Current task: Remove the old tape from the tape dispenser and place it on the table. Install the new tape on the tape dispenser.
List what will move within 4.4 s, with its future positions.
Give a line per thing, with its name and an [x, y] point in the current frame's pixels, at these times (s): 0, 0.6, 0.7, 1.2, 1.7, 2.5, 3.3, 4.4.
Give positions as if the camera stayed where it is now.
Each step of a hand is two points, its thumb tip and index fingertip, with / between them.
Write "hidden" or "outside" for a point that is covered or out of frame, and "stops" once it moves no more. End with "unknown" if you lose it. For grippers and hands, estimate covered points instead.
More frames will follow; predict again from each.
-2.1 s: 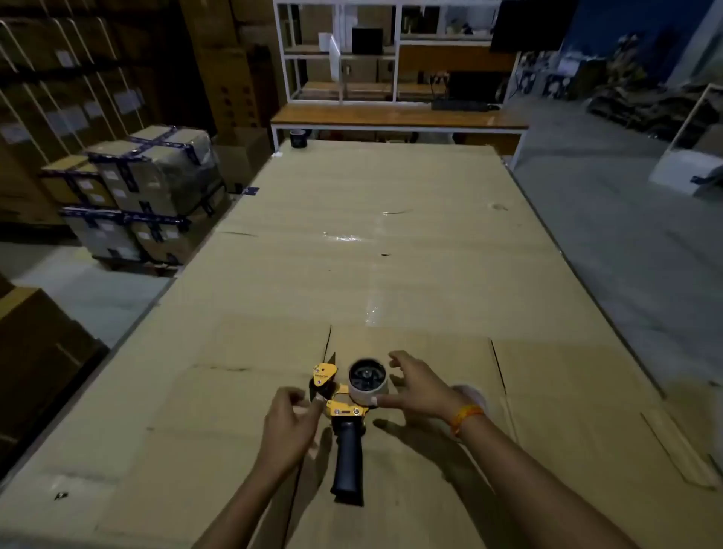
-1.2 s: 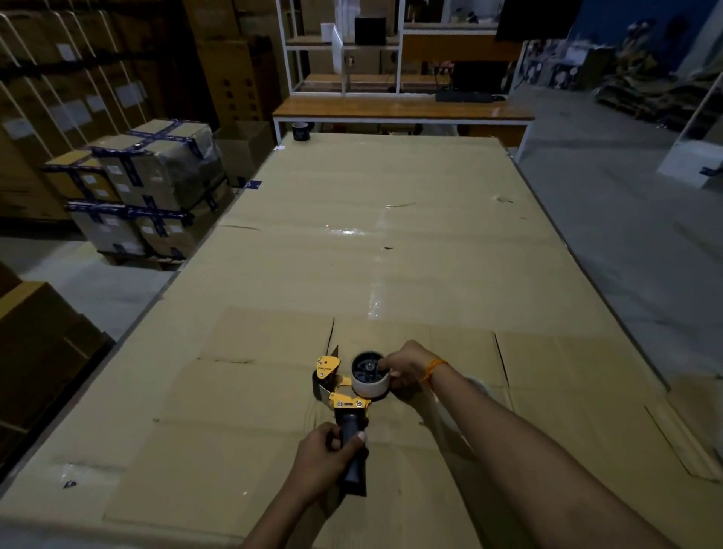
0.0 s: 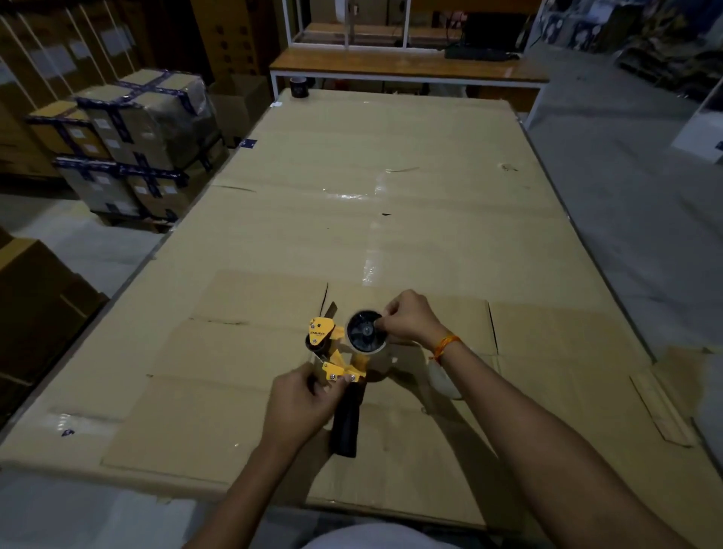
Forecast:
yellow and black tape dispenser: [342, 369] [337, 345] [338, 344] [336, 344] [333, 343] [358, 385] [348, 370] [348, 372]
nearly empty tape core: [366, 333] [368, 333] [370, 334] [368, 337] [365, 334] [363, 325] [474, 320] [474, 320]
full clear tape roll: [447, 378] [447, 378] [447, 378] [447, 378] [447, 378] [447, 378] [447, 378] [477, 339]
left hand: [345, 380]/[327, 390] [361, 351]/[372, 355] [361, 354]/[373, 356] [358, 357]/[368, 358] [362, 352]/[371, 358] [357, 333]/[362, 347] [353, 395]/[338, 402] [352, 425]/[336, 435]
right hand: [378, 326]/[388, 329] [377, 327]/[389, 332] [377, 328]/[388, 330] [376, 330]/[388, 327] [374, 321]/[382, 319] [368, 326]/[379, 326] [473, 317]/[491, 335] [429, 380]/[474, 329]

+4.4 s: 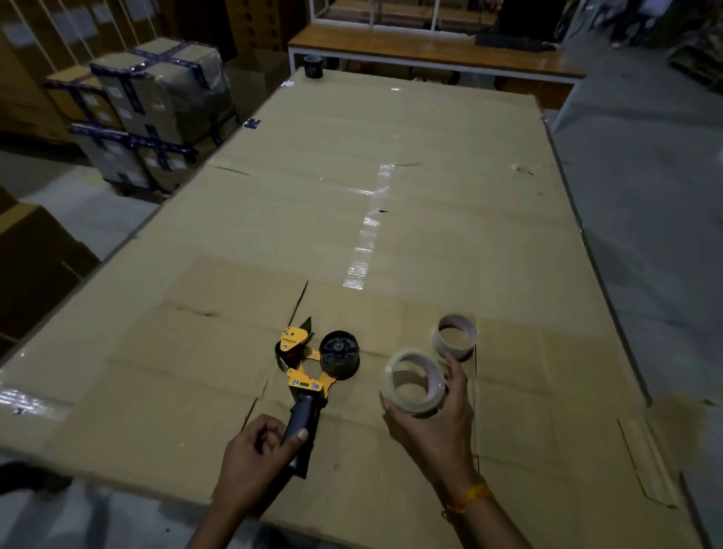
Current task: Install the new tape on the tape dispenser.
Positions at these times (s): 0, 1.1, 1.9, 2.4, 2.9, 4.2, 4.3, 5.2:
yellow and black tape dispenser: [307, 381] [302, 375] [301, 372] [319, 388] [316, 386] [309, 390] [308, 392] [290, 355]
full clear tape roll: [413, 383] [268, 295] [278, 295] [293, 310] [286, 312] [283, 320] [278, 319] [269, 317]
left hand: [303, 438]/[285, 447] [273, 400]/[259, 417] [286, 366]/[271, 380] [324, 339]/[320, 338] [322, 341]/[321, 328] [285, 355]/[285, 346] [286, 364]/[286, 350] [276, 350]/[283, 354]
right hand: [386, 403]/[443, 352] [311, 361]/[351, 312] [313, 364]/[343, 315] [315, 364]/[352, 322] [322, 364]/[359, 319] [338, 354]/[349, 337] [333, 353]/[351, 335] [274, 389]/[269, 373]

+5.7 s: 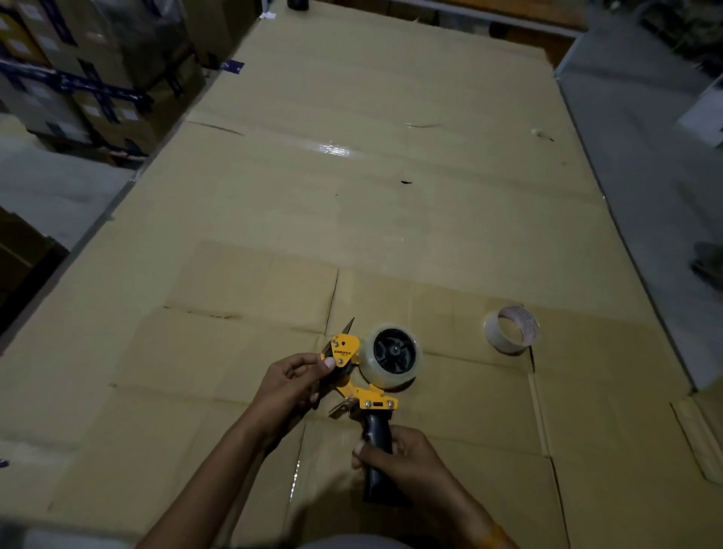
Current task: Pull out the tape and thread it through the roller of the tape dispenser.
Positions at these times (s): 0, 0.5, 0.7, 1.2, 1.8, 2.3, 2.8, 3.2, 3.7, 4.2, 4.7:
yellow and black tape dispenser: [371, 397] [370, 402] [378, 410] [376, 422] [381, 420] [383, 417] [381, 425] [397, 429] [398, 415] [398, 418] [399, 410]
full clear tape roll: [391, 355] [395, 343] [397, 346] [387, 351] [388, 350] [391, 348] [385, 355] [391, 358] [395, 347] [393, 351] [399, 343]
left hand: [332, 361]/[334, 364] [318, 367]/[332, 355] [291, 328]/[301, 323] [345, 329]/[361, 295] [351, 320]/[354, 320] [347, 325]/[349, 328] [343, 345]/[347, 345] [337, 357]/[350, 355] [356, 354]/[354, 323] [350, 351]/[356, 342] [353, 341]/[352, 336]
right hand: [350, 449]/[359, 446] [353, 440]/[358, 429] [367, 444]/[365, 422] [375, 464]/[366, 444] [378, 460]/[371, 446] [382, 464]/[386, 459] [378, 474]/[383, 469] [402, 476]/[407, 469] [404, 456]/[402, 449] stops

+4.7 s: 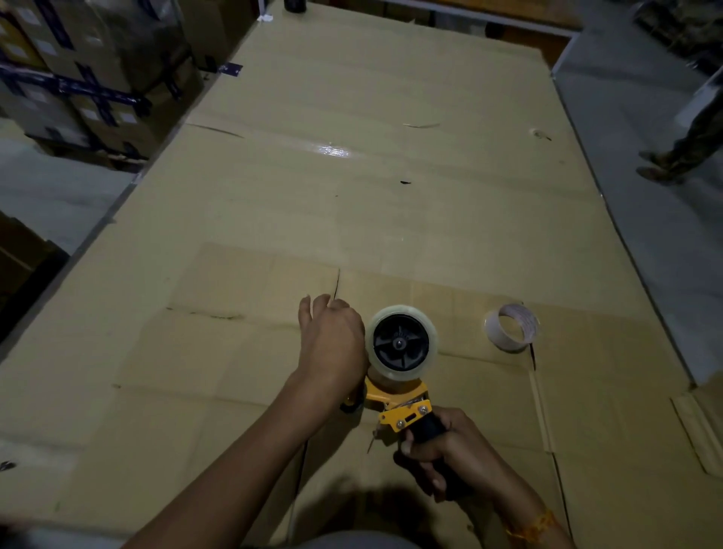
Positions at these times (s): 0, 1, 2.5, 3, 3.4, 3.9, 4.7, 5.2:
yellow and black tape dispenser: [402, 408] [395, 396] [389, 398] [390, 395] [394, 398] [394, 398] [399, 396] [407, 398]
left hand: [355, 340]/[355, 335] [389, 376]/[368, 372] [367, 371]/[354, 368] [376, 372]/[371, 371] [377, 376]/[375, 375] [373, 394]/[368, 390] [342, 391]/[342, 387] [325, 396]/[327, 394]
right hand: [408, 454]/[410, 445] [388, 447]/[391, 437] [376, 439]/[386, 437] [375, 436]/[386, 435] [376, 441]/[389, 437] [377, 439]/[388, 435] [381, 440]/[392, 434] [395, 447]/[404, 439]

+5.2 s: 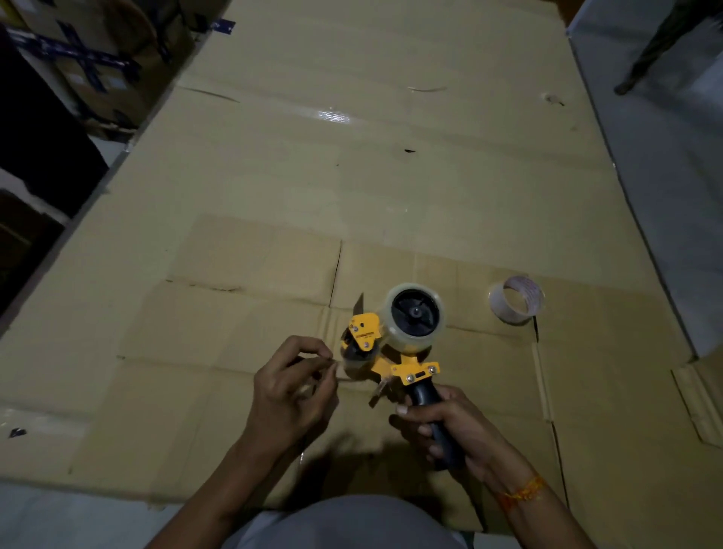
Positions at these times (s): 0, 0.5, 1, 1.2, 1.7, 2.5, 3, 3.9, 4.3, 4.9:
yellow and black tape dispenser: [410, 369] [415, 385] [411, 384] [406, 382] [408, 381] [411, 375] [414, 372] [417, 372] [413, 376] [424, 382]
full clear tape roll: [412, 316] [410, 337] [405, 332] [403, 330] [402, 328] [403, 325] [403, 324] [402, 326] [400, 318] [404, 315]
left hand: [328, 367]/[330, 365] [326, 360]/[332, 359] [329, 367]/[333, 370] [324, 364]/[326, 367] [323, 353]/[323, 355] [338, 341]/[340, 339] [333, 345]/[335, 345] [317, 327]/[317, 372] [343, 350]/[342, 395] [357, 349]/[355, 377]
right hand: [398, 416]/[407, 408] [405, 427]/[409, 426] [411, 405]/[431, 353] [403, 403]/[416, 358] [402, 396]/[415, 365] [398, 382]/[418, 365] [402, 383]/[421, 363] [404, 383]/[421, 363] [408, 390]/[419, 354] [433, 393]/[436, 346]

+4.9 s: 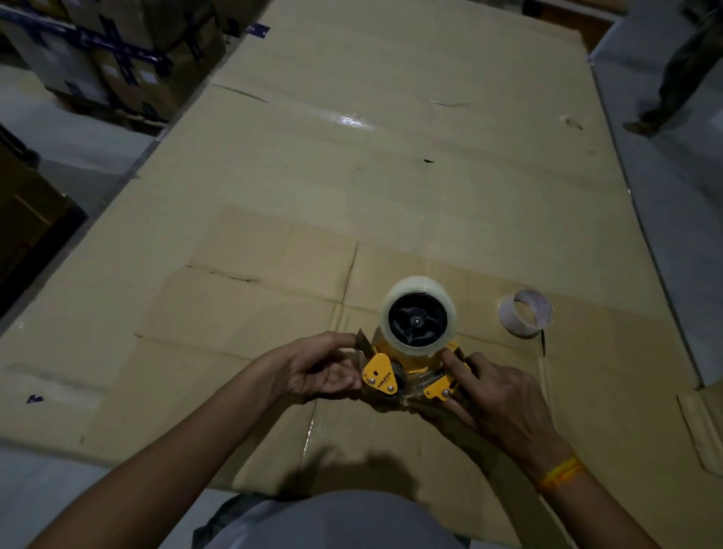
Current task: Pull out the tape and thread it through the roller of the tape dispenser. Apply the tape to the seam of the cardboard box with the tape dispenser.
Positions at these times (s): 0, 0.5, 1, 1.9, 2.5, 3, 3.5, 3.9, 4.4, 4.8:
yellow and black tape dispenser: [433, 383] [440, 383] [441, 387] [456, 414] [448, 462] [448, 474] [459, 464] [483, 476] [523, 465] [521, 457]
full clear tape roll: [418, 316] [427, 316] [429, 318] [457, 349] [457, 413] [464, 444] [481, 414] [495, 419] [531, 403] [523, 395]
left hand: [368, 347]/[364, 374] [351, 370]/[367, 367] [349, 363]/[362, 368] [361, 354]/[369, 363] [382, 381]/[388, 377] [393, 373]/[400, 372] [404, 368]/[413, 370] [428, 371]/[433, 375] [472, 370]/[473, 366] [467, 361]/[481, 350]
right hand: [442, 394]/[447, 349] [448, 398]/[456, 352] [447, 400]/[458, 353] [459, 427]/[490, 384] [450, 480]/[502, 431] [478, 495]/[500, 451] [464, 483]/[492, 449] [493, 497]/[527, 473] [521, 491]/[557, 478] [517, 481]/[555, 453]

